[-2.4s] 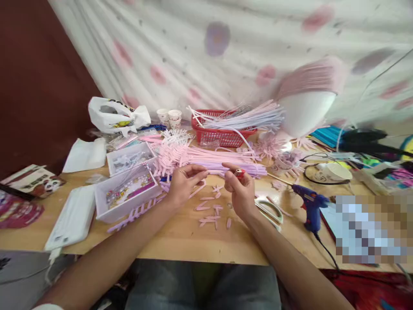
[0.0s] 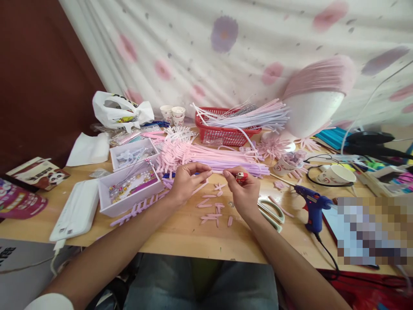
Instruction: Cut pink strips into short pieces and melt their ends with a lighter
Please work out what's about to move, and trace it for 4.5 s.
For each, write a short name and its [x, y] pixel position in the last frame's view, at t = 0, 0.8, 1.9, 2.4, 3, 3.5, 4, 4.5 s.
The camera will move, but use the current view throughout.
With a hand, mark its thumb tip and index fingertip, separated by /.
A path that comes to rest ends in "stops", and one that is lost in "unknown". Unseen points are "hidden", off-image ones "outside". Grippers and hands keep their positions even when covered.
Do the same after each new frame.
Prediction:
red lighter: [241, 177] [231, 180] [247, 175] [242, 178] [246, 177] [230, 181] [241, 174] [244, 175]
right hand: [225, 172]/[224, 175] [231, 172]/[226, 187] [231, 168]/[228, 177] [228, 172]/[225, 176] [231, 169]/[230, 172] [230, 173]/[226, 186] [233, 167]/[227, 174] [229, 168]/[229, 176]

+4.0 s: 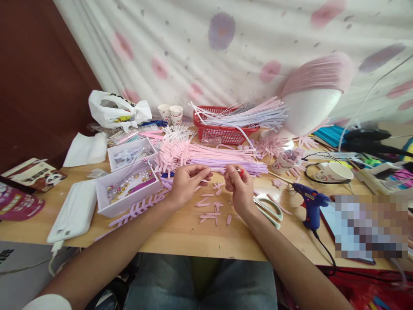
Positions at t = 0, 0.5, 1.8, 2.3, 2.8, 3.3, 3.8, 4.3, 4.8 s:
red lighter: [239, 173] [242, 174] [233, 176] [239, 174] [230, 179] [231, 177] [236, 175] [228, 181] [242, 173]
left hand: [213, 169]/[211, 172] [213, 170]/[211, 174] [218, 178]/[216, 177] [213, 172]/[210, 174] stops
right hand: [231, 166]/[226, 172] [227, 167]/[228, 174] [216, 172]/[217, 177] [223, 168]/[223, 173] [228, 169]/[229, 182] [231, 166]/[224, 175] [237, 164]/[227, 172] [228, 173]/[225, 185] [226, 170]/[225, 168]

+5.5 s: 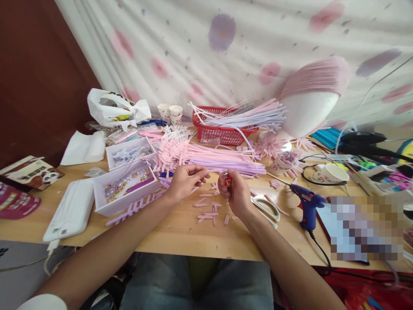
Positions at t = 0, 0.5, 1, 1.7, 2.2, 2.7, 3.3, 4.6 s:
red lighter: [226, 179] [227, 179] [243, 175] [226, 179] [226, 182] [231, 178] [240, 174] [223, 181]
right hand: [226, 171]/[223, 185] [228, 170]/[224, 183] [226, 169]/[226, 171] [225, 168]/[221, 186] [225, 174]/[223, 186] [231, 166]/[223, 175] [223, 170]/[223, 173] [223, 173]/[220, 187]

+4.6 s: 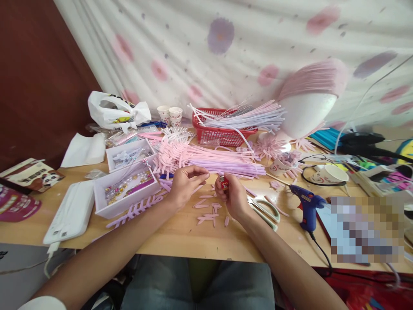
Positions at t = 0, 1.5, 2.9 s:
red lighter: [223, 183] [239, 177] [240, 176]
right hand: [223, 174]/[220, 188] [222, 172]/[222, 174] [223, 171]/[224, 179]

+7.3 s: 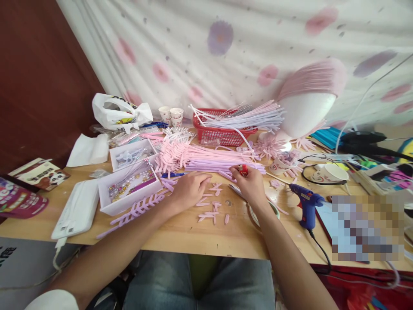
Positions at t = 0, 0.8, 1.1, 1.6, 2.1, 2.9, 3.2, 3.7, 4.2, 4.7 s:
red lighter: [244, 171] [223, 175] [226, 174] [230, 194] [227, 206] stops
scissors with cream handles: [266, 213] [266, 213] [266, 213] [266, 213] [254, 206] [264, 210] stops
long pink strip: hidden hidden [198, 185] [194, 184] [194, 187] [197, 175] [194, 185] stops
left hand: [208, 180]/[213, 183] [202, 177]/[201, 179] [193, 187]/[191, 192] [209, 170]/[207, 168] [216, 170]/[214, 172] [208, 168]/[205, 173] [211, 169]/[208, 172] [211, 170]/[209, 172] [214, 172]/[210, 176] [214, 173]/[211, 176]
right hand: [232, 169]/[230, 174] [221, 176]/[219, 174] [226, 175]/[223, 176] [229, 194]/[227, 191] [263, 212]/[254, 199] [213, 188]/[211, 192] [217, 163]/[217, 167] [214, 160]/[216, 163] stops

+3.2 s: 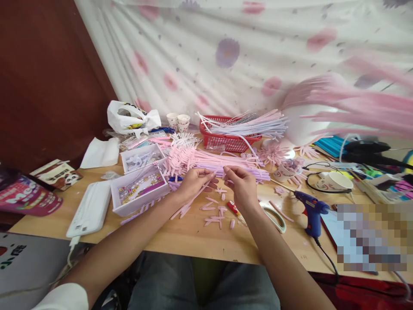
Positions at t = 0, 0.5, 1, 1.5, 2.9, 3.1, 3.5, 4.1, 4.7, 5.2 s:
scissors with cream handles: [273, 216] [273, 216] [273, 216] [273, 216] [263, 216] [266, 222] [257, 211] [222, 199] [224, 206] [222, 207]
long pink strip: [201, 190] [202, 190] [203, 190] [202, 192] [207, 181] [206, 180] [206, 181] [207, 181] [212, 187] [212, 191]
left hand: [217, 175]/[215, 178] [218, 176]/[216, 178] [221, 178]/[217, 182] [221, 179]/[217, 182] [217, 175]/[213, 178] [216, 174]/[212, 178] [216, 172]/[215, 175] [224, 180]/[218, 183] [224, 188]/[221, 191] [220, 193]/[219, 195]
right hand: [224, 169]/[224, 173] [222, 166]/[223, 169] [221, 167]/[221, 170] [222, 168]/[221, 171] [269, 221]/[262, 205] [271, 232]/[267, 215] [243, 216]/[245, 200] [216, 202]/[221, 194] [215, 204]/[216, 202] [212, 204]/[214, 205]

